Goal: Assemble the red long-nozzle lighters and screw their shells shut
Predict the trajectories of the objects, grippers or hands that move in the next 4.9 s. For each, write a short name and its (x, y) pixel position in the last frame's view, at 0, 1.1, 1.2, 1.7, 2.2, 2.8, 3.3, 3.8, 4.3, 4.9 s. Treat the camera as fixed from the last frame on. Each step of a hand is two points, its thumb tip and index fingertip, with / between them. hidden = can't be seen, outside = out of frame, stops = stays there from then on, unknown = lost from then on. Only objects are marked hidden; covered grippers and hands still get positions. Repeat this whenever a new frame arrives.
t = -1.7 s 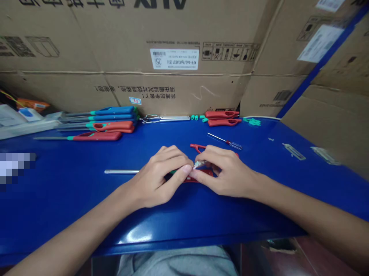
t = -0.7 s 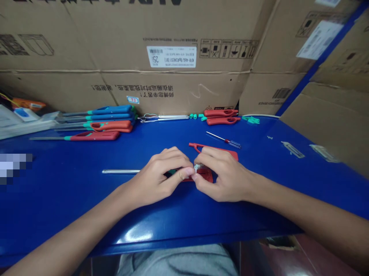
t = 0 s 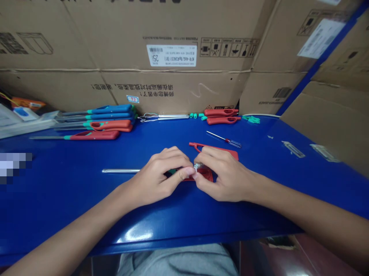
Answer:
left hand: (193, 172)/(193, 178) (180, 170)/(182, 171) (178, 167)/(182, 172) (179, 169)/(182, 171) stops
right hand: (196, 174)/(202, 175) (199, 168)/(193, 168) (199, 170)/(193, 170) (198, 171)/(192, 171) (197, 171)/(191, 170) (197, 170)/(190, 167) (197, 171)/(190, 167) (197, 171)/(190, 168) stops

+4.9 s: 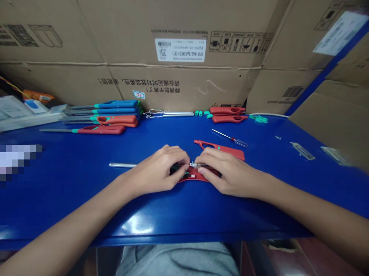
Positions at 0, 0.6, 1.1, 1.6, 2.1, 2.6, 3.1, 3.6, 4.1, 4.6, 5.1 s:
clear lighter fuel tank: (199, 165) (199, 165) (198, 165) (200, 166) (201, 173) (203, 171) (201, 171) stops
left hand: (185, 166)/(188, 171) (186, 166)/(189, 171) (188, 166)/(190, 171) (190, 168)/(193, 171) (193, 189)/(195, 178) (193, 180)/(197, 177) (193, 179)/(196, 177) (193, 179)/(196, 178) (193, 177)/(198, 173) (192, 177)/(198, 174) (190, 176)/(193, 169)
right hand: (200, 169)/(194, 168) (201, 169)/(194, 168) (201, 169)/(195, 170) (201, 171)/(196, 170) (201, 176)/(197, 178) (203, 174)/(199, 174) (204, 173)/(197, 175) (202, 173)/(195, 176) (208, 167)/(202, 169) (209, 167)/(208, 169) (210, 168)/(208, 170)

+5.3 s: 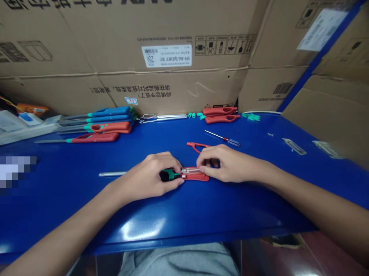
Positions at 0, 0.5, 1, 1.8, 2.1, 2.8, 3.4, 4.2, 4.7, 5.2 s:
red long-nozzle lighter body: (172, 175) (172, 174) (173, 171) (174, 168) (175, 168) (176, 168) (171, 165) (179, 166) (176, 167) (173, 167)
clear lighter fuel tank: (194, 170) (193, 170) (193, 170) (192, 168) (192, 168) (191, 168) (192, 169) (204, 162) hidden hidden
red lighter shell cover: (205, 148) (205, 148) (205, 148) (205, 148) (205, 148) (205, 148) (205, 148) (207, 147) (196, 165) (194, 168)
left hand: (182, 179)/(182, 177) (183, 178)/(185, 177) (183, 177)/(183, 175) (179, 172)/(181, 171) (172, 170)/(177, 171) (170, 171)/(178, 171) (179, 170)/(178, 162) (184, 177)/(179, 160) (172, 176)/(168, 163) (168, 168)/(168, 168)
right hand: (203, 170)/(200, 173) (203, 169)/(200, 173) (201, 167)/(200, 172) (200, 167)/(199, 172) (199, 168)/(199, 172) (200, 168)/(198, 172) (198, 168)/(196, 174) (208, 150)/(200, 146) (203, 167)/(194, 166) (199, 172)/(190, 171)

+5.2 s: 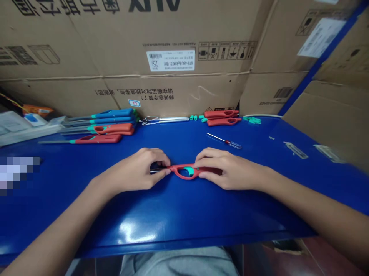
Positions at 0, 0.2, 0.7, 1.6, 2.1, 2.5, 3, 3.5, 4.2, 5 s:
red long-nozzle lighter body: (176, 169) (175, 168) (175, 169) (175, 169) (172, 162) (173, 157) (178, 160) (181, 162) stops
red lighter shell cover: (197, 170) (197, 170) (196, 170) (197, 171) (193, 165) (191, 161) (196, 169) stops
left hand: (170, 170)/(170, 170) (170, 170)/(170, 169) (169, 170)/(170, 170) (170, 170)/(168, 174) (171, 170)/(173, 163) (171, 159)/(174, 157) (169, 158)/(180, 160) (170, 159)/(179, 161) stops
right hand: (201, 174)/(192, 173) (206, 177)/(195, 168) (206, 174)/(195, 169) (204, 175)/(198, 172) (196, 172)/(190, 163) (196, 168)/(193, 161) (203, 196)/(181, 165) (201, 193)/(188, 174) (201, 197)/(187, 173) (206, 196)/(188, 174)

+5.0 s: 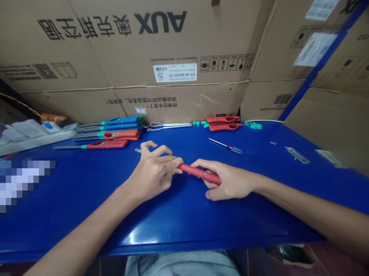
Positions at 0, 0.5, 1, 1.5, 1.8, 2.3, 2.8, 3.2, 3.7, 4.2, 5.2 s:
red long-nozzle lighter body: (184, 167) (196, 131) (224, 96) (208, 113) (202, 124) (193, 143) (192, 147) (192, 151) (190, 155) (191, 158) (202, 154)
red lighter shell cover: (199, 175) (212, 142) (231, 118) (221, 130) (215, 137) (208, 149) (209, 153) (207, 157) (207, 160) (208, 163) (207, 156)
green nozzle collar: hidden hidden hidden (195, 123) (175, 138) (150, 126) (157, 134) (158, 140) (159, 145) (159, 147) (166, 152)
left hand: (176, 164)/(183, 166) (177, 157)/(181, 138) (202, 124)/(200, 125) (195, 126)/(197, 123) (172, 138)/(176, 137) (149, 128)/(154, 123) (157, 135)/(161, 132) (156, 140)/(164, 140) (159, 145)/(165, 145) (156, 148)/(165, 148) (167, 153)/(174, 153)
right hand: (209, 199)/(192, 178) (213, 161)/(202, 142) (231, 135)/(228, 109) (225, 143)/(216, 121) (220, 149)/(211, 132) (220, 158)/(203, 143) (219, 161)/(200, 147) (220, 163)/(200, 149) (217, 173)/(198, 157) (221, 167)/(199, 157) (212, 159)/(204, 153)

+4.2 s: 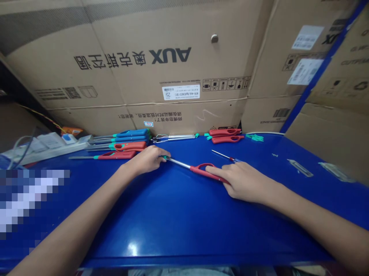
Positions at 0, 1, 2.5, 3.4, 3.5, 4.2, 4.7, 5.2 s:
red long-nozzle lighter body: (196, 169) (207, 166) (207, 167) (208, 168) (208, 169) (204, 164) (213, 168) (215, 176)
red lighter shell cover: (212, 174) (211, 167) (211, 168) (212, 170) (213, 170) (217, 167) (221, 169) (226, 177)
green nozzle collar: (165, 158) (172, 163) (176, 163) (179, 162) (178, 162) (195, 162) (206, 167) (214, 176)
left hand: (163, 159)/(170, 159) (173, 164)/(179, 164) (173, 162)/(183, 158) (179, 161)/(182, 161) (177, 160)/(182, 160) (188, 166)/(189, 157) (198, 167)/(193, 164) (207, 188)/(199, 159)
right hand: (225, 179)/(203, 168) (216, 170)/(208, 165) (218, 171)/(209, 165) (215, 172)/(208, 168) (215, 172)/(208, 169) (212, 170)/(205, 167) (214, 176)/(205, 166) (217, 181)/(216, 182)

